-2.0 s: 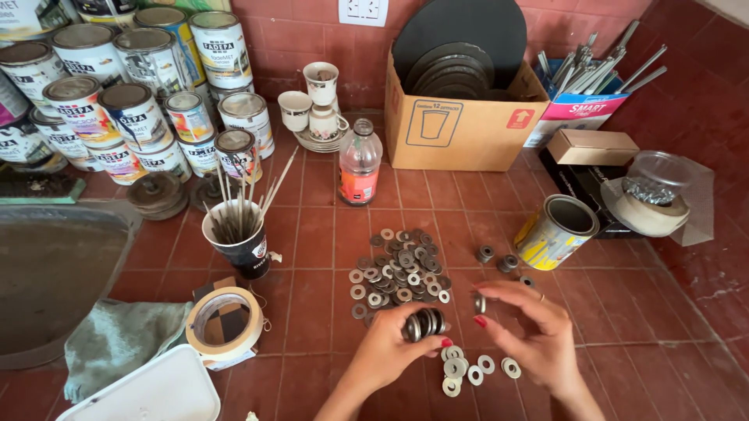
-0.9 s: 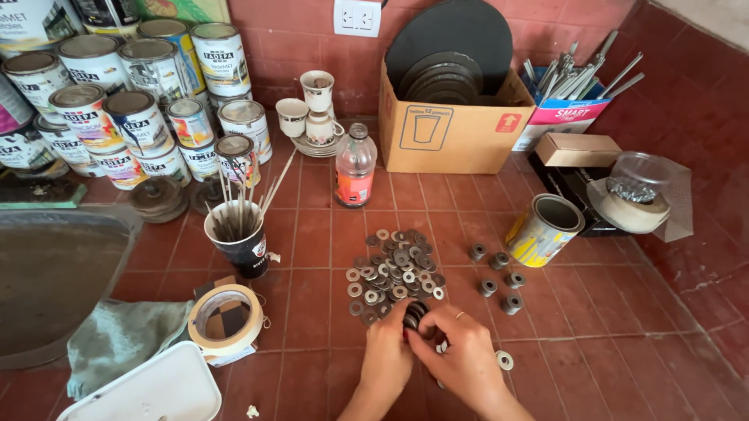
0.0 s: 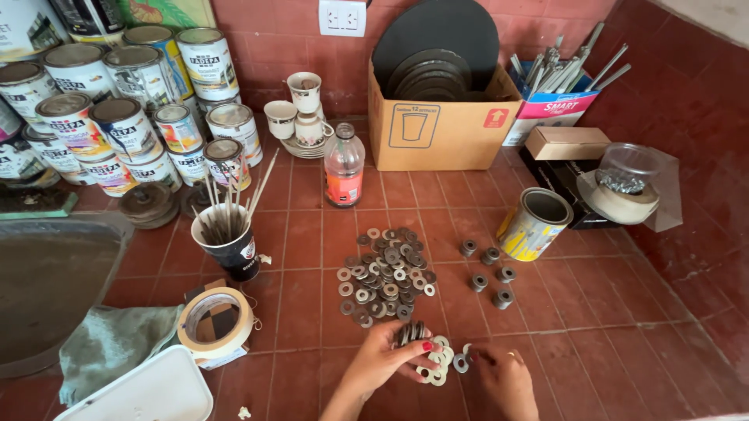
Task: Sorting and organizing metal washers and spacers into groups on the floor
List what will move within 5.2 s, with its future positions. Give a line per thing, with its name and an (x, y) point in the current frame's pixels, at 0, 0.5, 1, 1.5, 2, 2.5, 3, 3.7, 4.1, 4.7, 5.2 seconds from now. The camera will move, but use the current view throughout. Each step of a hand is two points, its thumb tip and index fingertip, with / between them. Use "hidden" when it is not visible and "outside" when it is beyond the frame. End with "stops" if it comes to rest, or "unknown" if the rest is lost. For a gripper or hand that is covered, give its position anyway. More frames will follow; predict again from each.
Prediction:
stack of dark metal washers: (411, 334) (420, 338) (417, 359) (435, 358) (408, 325) (383, 301) (383, 291) (397, 291) (400, 295) stops
left hand: (431, 343)/(432, 338) (434, 339)/(445, 331) (443, 389)/(451, 353) (435, 360)/(441, 344) (417, 341)/(413, 319) (397, 316)/(394, 286) (394, 306)/(395, 274) (402, 309)/(407, 270) (406, 314)/(409, 275) stops
right hand: (482, 361)/(472, 348) (427, 366)/(421, 311) (424, 373)/(404, 346) (438, 374)/(418, 341) (433, 345)/(405, 310) (415, 265)/(421, 252) (413, 260)/(421, 250) (407, 301)/(414, 273) (410, 308)/(416, 281) (412, 312)/(416, 284) (405, 311)/(415, 284)

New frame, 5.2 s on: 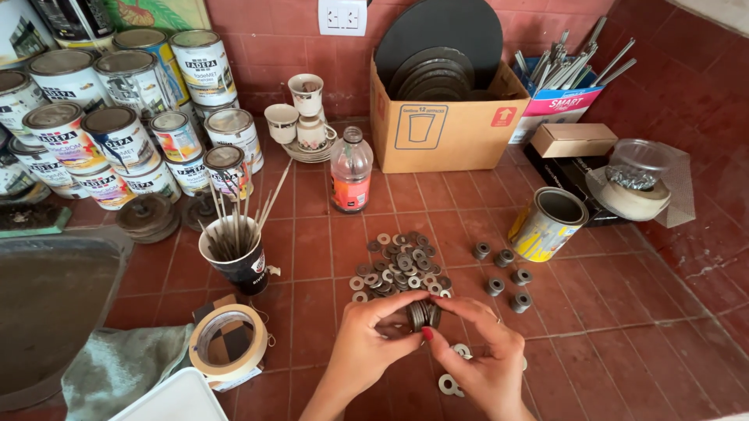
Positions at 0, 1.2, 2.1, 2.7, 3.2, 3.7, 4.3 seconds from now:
stack of dark metal washers: (423, 316) (395, 339) (379, 307) (397, 306) (386, 300) (376, 288) (379, 286)
left hand: (429, 336)/(431, 295) (404, 356)/(407, 340) (392, 324)/(389, 289) (408, 327)/(406, 291) (395, 319)/(393, 288) (385, 302)/(384, 273) (389, 302)/(385, 273)
right hand: (431, 331)/(440, 302) (396, 354)/(385, 325) (404, 269)/(410, 253) (409, 325)/(408, 297) (448, 257)/(442, 243) (397, 267)/(405, 251) (393, 265)/(397, 249)

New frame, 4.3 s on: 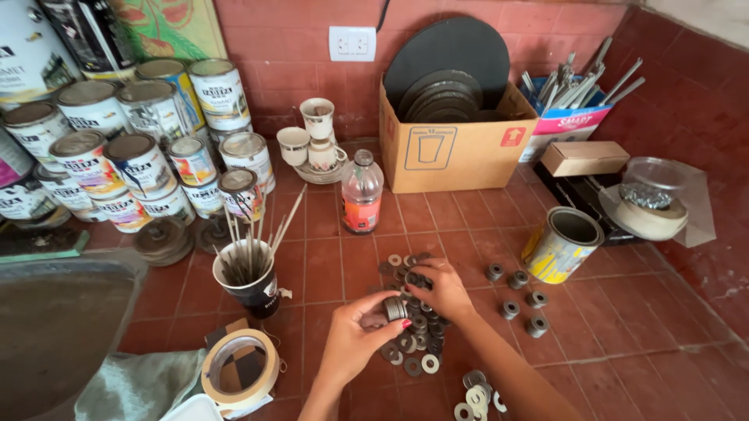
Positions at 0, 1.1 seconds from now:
left hand: (406, 325)/(402, 295) (392, 319)/(392, 293)
right hand: (408, 286)/(411, 269) (434, 246)/(432, 244)

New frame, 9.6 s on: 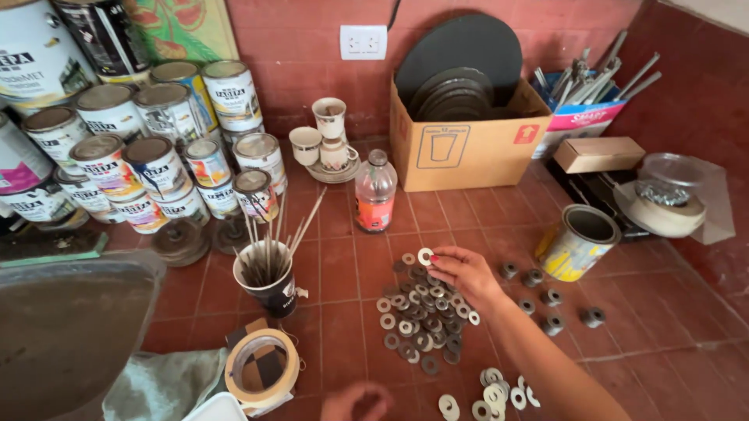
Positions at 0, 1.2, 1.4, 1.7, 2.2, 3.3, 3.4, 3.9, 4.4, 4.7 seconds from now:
silver washer: (426, 256) (456, 398) (458, 399) hidden hidden hidden hidden hidden hidden hidden
silver washer: (384, 305) (376, 303) (386, 303) (418, 360) (439, 401) hidden hidden hidden hidden hidden
silver washer: (387, 320) (387, 320) (387, 320) (387, 320) (382, 318) (440, 399) (439, 401) hidden hidden hidden
silver washer: (463, 311) (463, 311) (463, 311) (463, 311) (463, 311) (463, 311) (463, 311) (463, 311) (459, 304) (480, 325)
left hand: (386, 401)/(388, 399) (376, 301)/(374, 299) (379, 307)/(378, 299) (412, 363)/(413, 355) (386, 322)/(376, 306) (436, 397)/(434, 372) (434, 394)/(432, 370) (422, 420)/(418, 398) outside/(418, 405) (442, 411)/(437, 394)
right hand: (437, 261)/(434, 254) (449, 382)/(446, 373) (449, 367)/(444, 358) (428, 364)/(423, 351) (447, 404)/(439, 401) (445, 399)/(442, 396) (443, 399)/(441, 394) (459, 312)/(461, 298) (466, 305)/(465, 296) (486, 327)/(479, 316)

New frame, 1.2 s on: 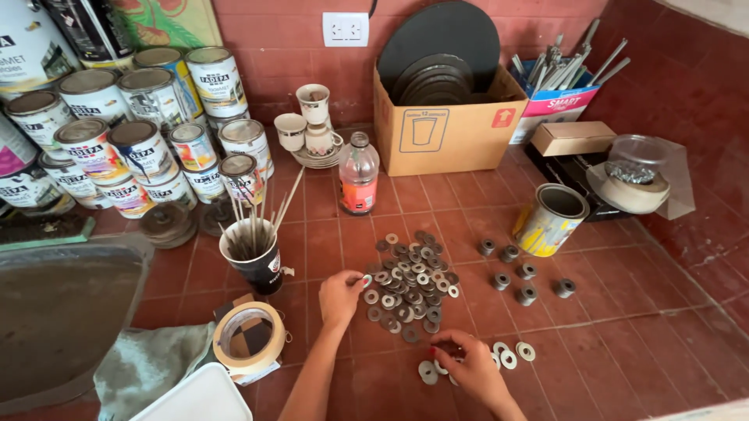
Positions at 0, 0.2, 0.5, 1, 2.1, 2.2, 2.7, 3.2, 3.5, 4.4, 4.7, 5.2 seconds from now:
silver washer: (365, 281) (374, 278) (406, 331) (426, 369) hidden hidden hidden hidden hidden hidden hidden hidden
silver washer: (371, 297) (371, 297) (371, 297) (371, 294) (425, 364) (424, 365) hidden hidden hidden hidden hidden hidden
silver washer: (442, 284) (442, 284) (442, 284) (442, 284) (442, 284) (442, 284) (442, 284) (443, 277) (462, 293) hidden hidden hidden
small silver washer: (453, 291) (453, 291) (453, 291) (453, 291) (453, 291) (453, 291) (453, 291) (453, 291) (452, 291) (451, 291) (449, 292) (423, 280)
left hand: (365, 279)/(363, 277) (367, 282)/(366, 275) (400, 334)/(401, 327) (376, 299)/(365, 285) (422, 363)/(420, 341) (420, 360)/(418, 338) (409, 386)/(406, 366) (412, 390)/(406, 373) (428, 376)/(423, 361) (426, 374)/(418, 358) (413, 372)/(404, 356) (391, 370)/(387, 355)
right hand: (435, 351)/(432, 342) (434, 336)/(430, 329) (414, 334)/(410, 323) (433, 372)/(426, 369) (431, 367)/(428, 365) (429, 367)/(427, 363) (445, 288)/(447, 275) (451, 280)/(450, 273) (469, 298)/(463, 289) (457, 297)/(455, 287) (454, 296)/(450, 288) (424, 287)/(420, 285)

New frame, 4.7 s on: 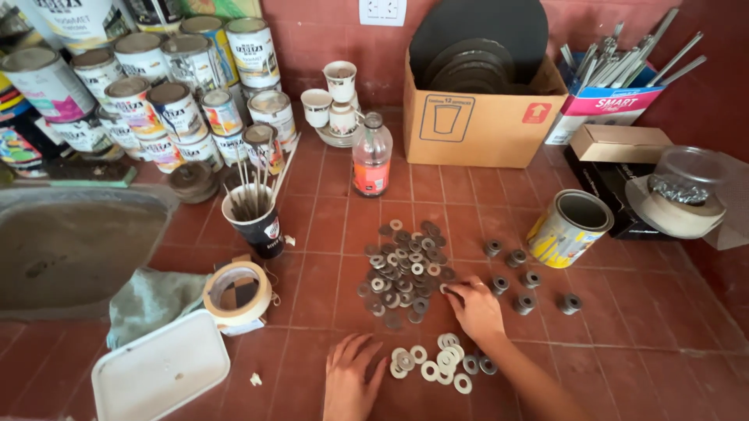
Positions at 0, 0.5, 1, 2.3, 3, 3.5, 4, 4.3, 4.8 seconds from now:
small silver washer: (445, 289) (417, 271) (332, 276) stops
small silver washer: hidden hidden hidden hidden (352, 316) (340, 301) (338, 285) stops
left hand: (386, 359)/(380, 342) (366, 353)/(364, 338) (339, 357)/(338, 342) (354, 320)/(354, 306) (352, 314)/(345, 305) (349, 302)/(348, 301) (335, 280)/(332, 280) (353, 284)/(350, 283) (369, 301)/(367, 291)
right hand: (448, 294)/(446, 285) (417, 279)/(414, 276) (332, 280)/(333, 277) (387, 294)/(383, 293) (409, 288)/(406, 285) (390, 302)/(385, 290) (381, 295)/(378, 293) (384, 296)/(384, 295) (396, 297)/(393, 287)

